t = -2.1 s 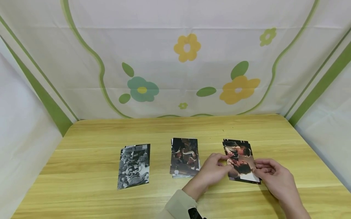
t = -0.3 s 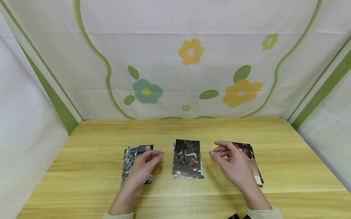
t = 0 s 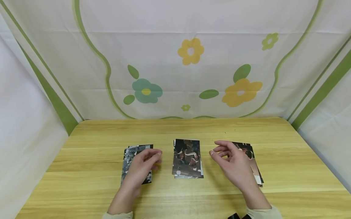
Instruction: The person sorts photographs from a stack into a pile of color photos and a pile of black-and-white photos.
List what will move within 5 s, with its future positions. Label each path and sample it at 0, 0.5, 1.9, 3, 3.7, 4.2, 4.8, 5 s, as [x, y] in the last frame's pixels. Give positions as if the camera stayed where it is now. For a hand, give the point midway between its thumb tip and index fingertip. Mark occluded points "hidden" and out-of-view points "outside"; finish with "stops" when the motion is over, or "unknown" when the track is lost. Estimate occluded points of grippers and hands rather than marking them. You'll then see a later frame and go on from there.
dark brown and red color photo: [187, 158] [187, 158] [187, 158] [187, 158] [188, 161] [186, 160] [185, 153] [185, 150]
left hand: [160, 154] [165, 158] [175, 163] [177, 163] [174, 162] [171, 160] [171, 157] [169, 154]
right hand: [213, 148] [207, 151] [200, 161] [198, 163] [198, 162] [198, 161] [198, 155] [199, 152]

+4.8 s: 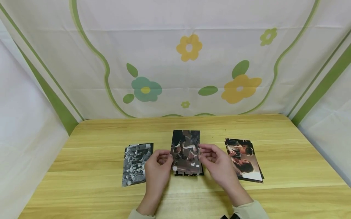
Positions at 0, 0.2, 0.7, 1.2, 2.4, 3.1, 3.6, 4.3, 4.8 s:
dark brown and red color photo: [185, 151] [186, 148] [183, 142] [184, 142] [185, 143] [184, 143] [193, 142] [233, 147] [244, 154]
left hand: [171, 155] [170, 152] [167, 147] [167, 147] [170, 148] [170, 148] [179, 147] [222, 153] [236, 157]
right hand: [199, 153] [199, 150] [198, 149] [198, 150] [199, 153] [199, 153] [206, 152] [249, 156] [260, 162]

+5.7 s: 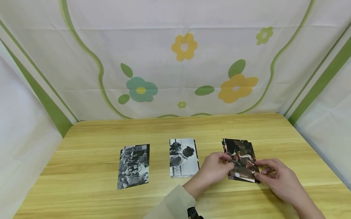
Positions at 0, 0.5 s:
left hand: [235, 164] [187, 152]
right hand: [257, 170] [228, 157]

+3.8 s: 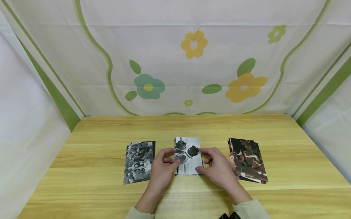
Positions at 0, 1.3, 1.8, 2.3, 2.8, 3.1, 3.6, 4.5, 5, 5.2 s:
light black-and-white photo of a couple: [188, 156] [187, 155] [186, 150] [186, 144] [186, 144] [187, 144] [185, 143] [182, 144] [149, 148] [141, 150]
left hand: [177, 156] [175, 156] [173, 151] [170, 148] [170, 147] [171, 148] [171, 147] [166, 147] [131, 153] [124, 154]
right hand: [198, 161] [198, 160] [198, 154] [202, 149] [202, 149] [202, 149] [200, 151] [196, 150] [162, 155] [155, 157]

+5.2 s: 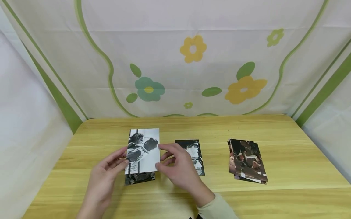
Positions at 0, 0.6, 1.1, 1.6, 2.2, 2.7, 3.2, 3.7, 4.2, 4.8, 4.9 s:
light black-and-white photo of a couple: [143, 151] [140, 160] stops
left hand: [126, 156] [125, 166] [127, 168] [134, 158] [165, 150] [162, 150] [179, 159] [181, 161] [175, 154] [179, 158] [181, 159]
right hand: [156, 158] [150, 165] [150, 168] [170, 159] [208, 144] [207, 145] [200, 156] [197, 158] [194, 161] stops

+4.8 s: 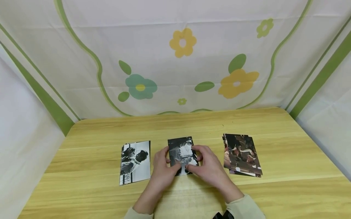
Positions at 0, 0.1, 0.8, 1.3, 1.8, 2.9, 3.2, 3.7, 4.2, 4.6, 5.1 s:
dark black-and-white photo: [183, 156] [182, 156] [181, 155] [180, 156] [180, 156] [178, 151] [179, 148] [179, 149] [180, 145] stops
left hand: [174, 156] [175, 156] [175, 160] [172, 160] [170, 157] [167, 150] [166, 147] stops
right hand: [188, 158] [188, 158] [192, 155] [191, 155] [191, 154] [190, 152] [191, 151] [190, 153] [193, 149] stops

